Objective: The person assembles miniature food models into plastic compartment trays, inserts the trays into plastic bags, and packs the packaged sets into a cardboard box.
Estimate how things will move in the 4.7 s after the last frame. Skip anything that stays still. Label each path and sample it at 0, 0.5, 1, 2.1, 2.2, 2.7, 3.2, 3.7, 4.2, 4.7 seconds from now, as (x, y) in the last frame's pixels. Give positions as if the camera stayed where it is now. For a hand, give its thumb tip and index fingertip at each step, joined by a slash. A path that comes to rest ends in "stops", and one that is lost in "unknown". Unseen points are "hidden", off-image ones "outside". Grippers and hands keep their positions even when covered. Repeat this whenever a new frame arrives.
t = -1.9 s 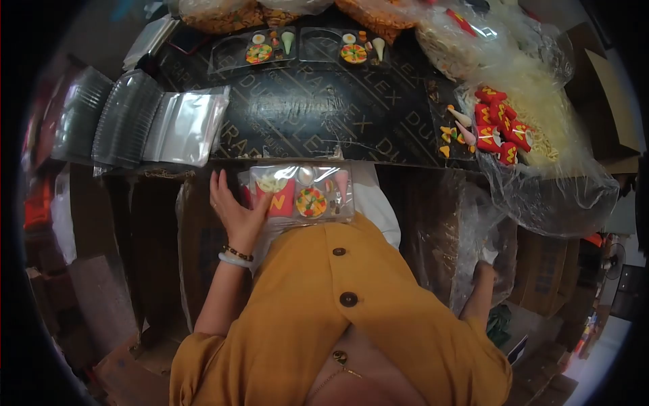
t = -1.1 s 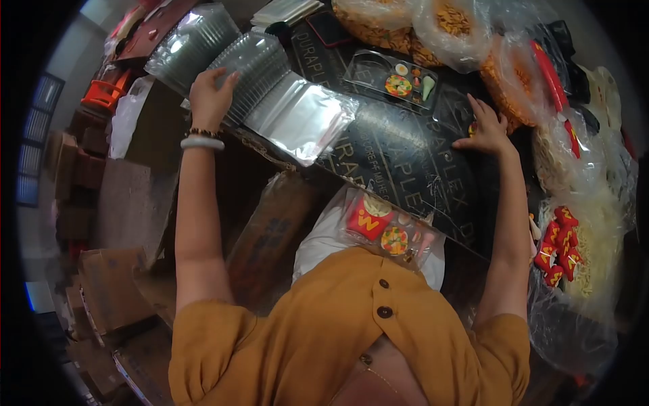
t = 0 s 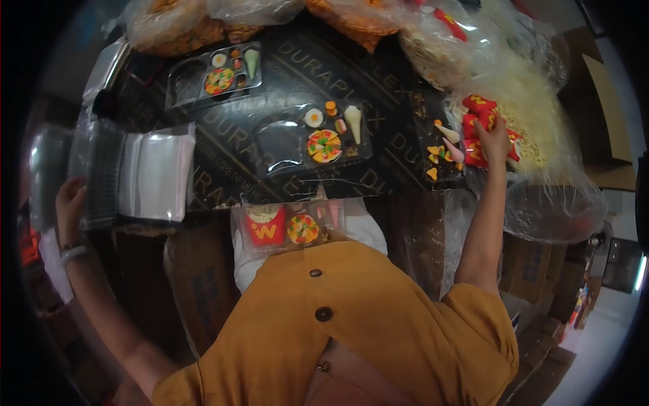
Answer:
clear compartment tray of miniature food with cream cone: (310, 138) (310, 138) (310, 138) (287, 143) (283, 142) (276, 142) (259, 143) (257, 142) (232, 158) (204, 162)
red miniature fries carton: (479, 122) (256, 154) (241, 162) (241, 162) (241, 162) (241, 162) (241, 162) (241, 162) (177, 200) (154, 198)
clear plastic tray lid: hidden (62, 178) (305, 129) (285, 139) (281, 138) (274, 138) (257, 139) (255, 139) (229, 155) (202, 159)
left hand: (81, 187)/(80, 178) (56, 190)/(49, 168) (277, 120)/(284, 106) (227, 157)/(209, 131) (191, 179)/(174, 161) (165, 183)/(159, 185) (161, 187)/(159, 167) (158, 192)/(160, 169) (146, 193)/(136, 173) (171, 215)/(167, 172)
right hand: (475, 121)/(496, 114) (293, 169)/(278, 135) (364, 124)/(381, 86) (271, 179)/(252, 130) (265, 179)/(247, 127) (258, 180)/(239, 130) (239, 184)/(221, 132) (239, 184)/(221, 132) (227, 200)/(189, 159) (185, 202)/(166, 156)

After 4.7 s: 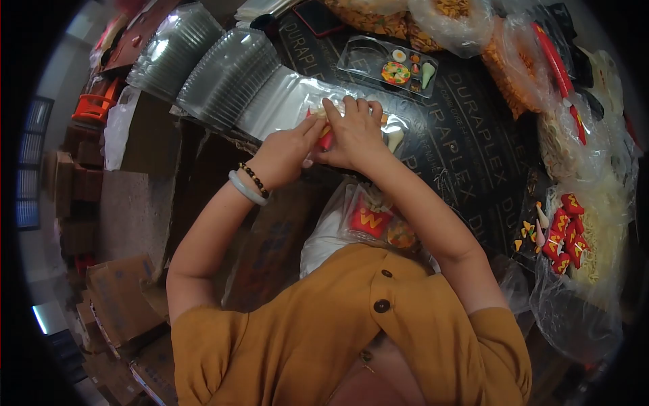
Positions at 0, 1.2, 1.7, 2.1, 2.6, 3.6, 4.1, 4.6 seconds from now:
clear compartment tray of miniature food with cream cone: (355, 132) (383, 146) (431, 200) (397, 204) (401, 200) (397, 221) (393, 233) (395, 235)
clear compartment tray of miniature food with green cone: (388, 67) (388, 67) (388, 67) (388, 67) (388, 67) (388, 67) (388, 67) (400, 84)
red miniature fries carton: (321, 132) (361, 126) (433, 229) (390, 236) (395, 233) (386, 246) (366, 222) (370, 228)
clear plastic tray lid: (357, 129) (382, 141) (427, 191) (396, 202) (400, 199) (396, 220) (393, 230) (396, 233)
clear self-seal plastic bag: (296, 109) (392, 150) (443, 179) (400, 189) (405, 183) (399, 216) (393, 231) (396, 234)
left hand: (303, 157)/(325, 119) (410, 234)/(451, 196) (414, 193)/(494, 126) (391, 123)/(398, 120) (395, 124)/(404, 118) (395, 178)/(399, 165) (418, 270)/(427, 244) (227, 67)/(217, 67)
right hand: (319, 154)/(324, 106) (420, 189)/(416, 180) (478, 191)/(478, 185) (468, 138)/(476, 130) (431, 99)/(425, 100) (455, 192)/(452, 198) (449, 110)/(456, 95) (407, 121)/(414, 64)

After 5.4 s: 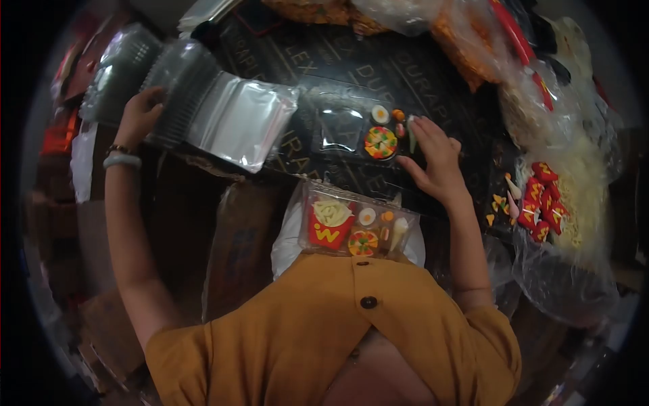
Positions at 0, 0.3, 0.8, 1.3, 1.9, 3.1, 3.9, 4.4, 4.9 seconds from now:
red miniature fries carton: hidden hidden (542, 174) (487, 146) (342, 124) (339, 112) (349, 123) (344, 120) (345, 130)
clear plastic tray lid: hidden hidden (136, 69) (196, 83) (358, 102) (284, 65) stops
left hand: (159, 106)/(161, 90) (152, 114)/(158, 90) (132, 81)/(130, 60) (189, 69)/(191, 51) (327, 84)/(332, 75) (346, 132)/(331, 100) (350, 134)/(343, 104) (343, 131)/(338, 99) (335, 119)/(332, 89)
right hand: (404, 159)/(415, 123) (393, 157)/(403, 131) (540, 173)/(552, 171) (482, 166)/(498, 140) (456, 132)/(466, 119) (351, 132)/(348, 111) (355, 104)/(352, 91) (351, 130)/(349, 123) (348, 121)/(352, 122)

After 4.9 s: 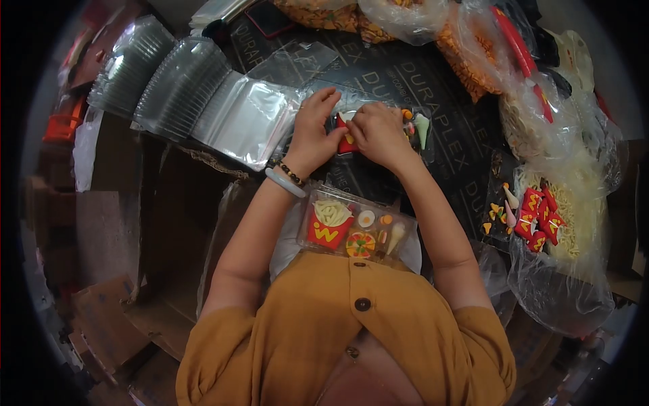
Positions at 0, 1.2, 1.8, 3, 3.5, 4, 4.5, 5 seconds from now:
clear plastic tray lid: (294, 66) (385, 119) (385, 125) (376, 123) (379, 123) (373, 117) (380, 113) (379, 114)
left hand: (340, 122)/(338, 93) (391, 171)/(401, 152) (367, 138)/(355, 104) (275, 144)/(268, 122) (267, 121)/(261, 126) (314, 119)/(314, 106) (340, 94)/(344, 89) (348, 124)/(351, 117)
right hand: (352, 125)/(356, 127) (428, 151)/(443, 112) (421, 175)/(407, 103) (350, 158)/(351, 105) (349, 159)/(352, 105) (356, 149)/(365, 93) (365, 129)/(381, 81) (362, 134)/(379, 84)

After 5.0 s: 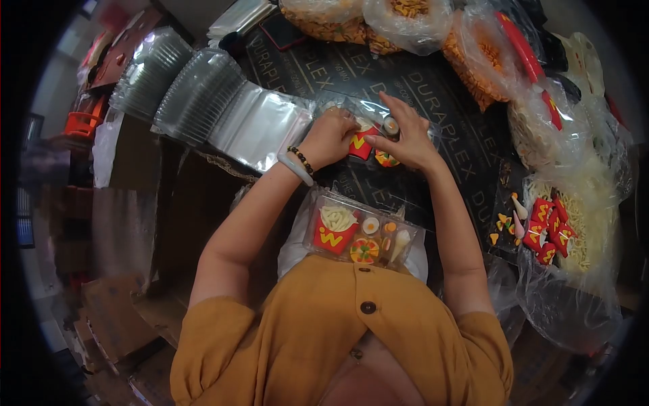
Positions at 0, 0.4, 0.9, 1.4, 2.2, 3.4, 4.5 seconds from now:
clear compartment tray of miniature food with green cone: (380, 141) (381, 141) (381, 138) (381, 137) (381, 138) (364, 135) (312, 134)
red miniature fries carton: (360, 140) (360, 140) (359, 135) (348, 136) (348, 136) (348, 136) (280, 136)
clear plastic tray lid: (381, 123) (384, 126) (383, 129) (382, 132) (383, 133) (365, 131) (315, 130)
left hand: (354, 133)/(358, 126) (359, 160)/(362, 132) (350, 160)/(351, 134) (330, 153)/(330, 129) (277, 150)/(274, 150) (269, 156)/(284, 124) (271, 162)/(290, 120)
right hand: (366, 143)/(384, 94) (365, 144)/(380, 95) (364, 159)/(376, 104) (357, 176)/(357, 118) (364, 170)/(365, 117) (346, 166)/(347, 114) (290, 163)/(289, 113)

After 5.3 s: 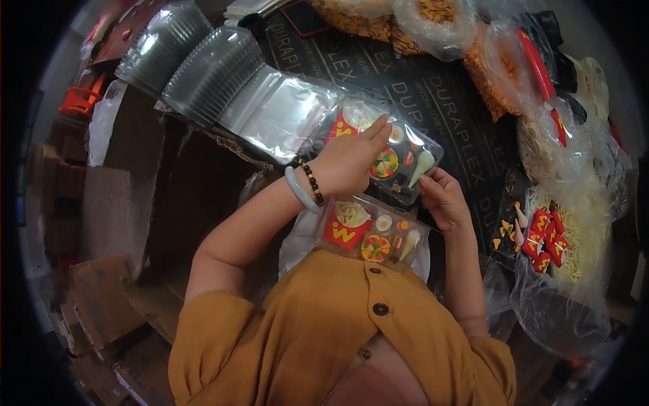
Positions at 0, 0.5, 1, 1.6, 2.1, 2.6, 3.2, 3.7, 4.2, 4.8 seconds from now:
clear compartment tray of miniature food with green cone: (381, 150) (372, 147) (395, 231) (396, 203) (398, 205) (396, 199) (391, 204) (412, 222) (388, 255) (365, 244)
red miniature fries carton: (348, 125) (345, 125) (383, 267) (396, 230) (397, 233) (393, 228) (388, 232) (407, 255) (367, 249) (341, 242)
clear plastic tray lid: (382, 148) (373, 145) (395, 231) (396, 203) (398, 205) (396, 199) (391, 204) (412, 222) (390, 253) (365, 241)
clear self-seal plastic bag: (367, 142) (381, 150) (409, 213) (398, 189) (401, 191) (397, 183) (393, 201) (409, 218) (392, 255) (368, 244)
left hand: (362, 163)/(388, 127) (416, 218)/(451, 191) (373, 114)/(381, 101) (377, 120)/(386, 117) (377, 123)/(386, 118) (372, 123)/(377, 118) (355, 158)/(364, 160) (396, 196)/(385, 158) (367, 251)/(371, 221) (337, 232)/(317, 190)
right hand: (422, 179)/(418, 172) (410, 177)/(409, 171) (474, 164)/(490, 157) (385, 110)/(383, 100) (390, 123)/(385, 113) (520, 119)/(514, 116) (434, 167)/(428, 168) (461, 207)/(455, 199) (480, 346)/(479, 343) (399, 244)/(403, 222)

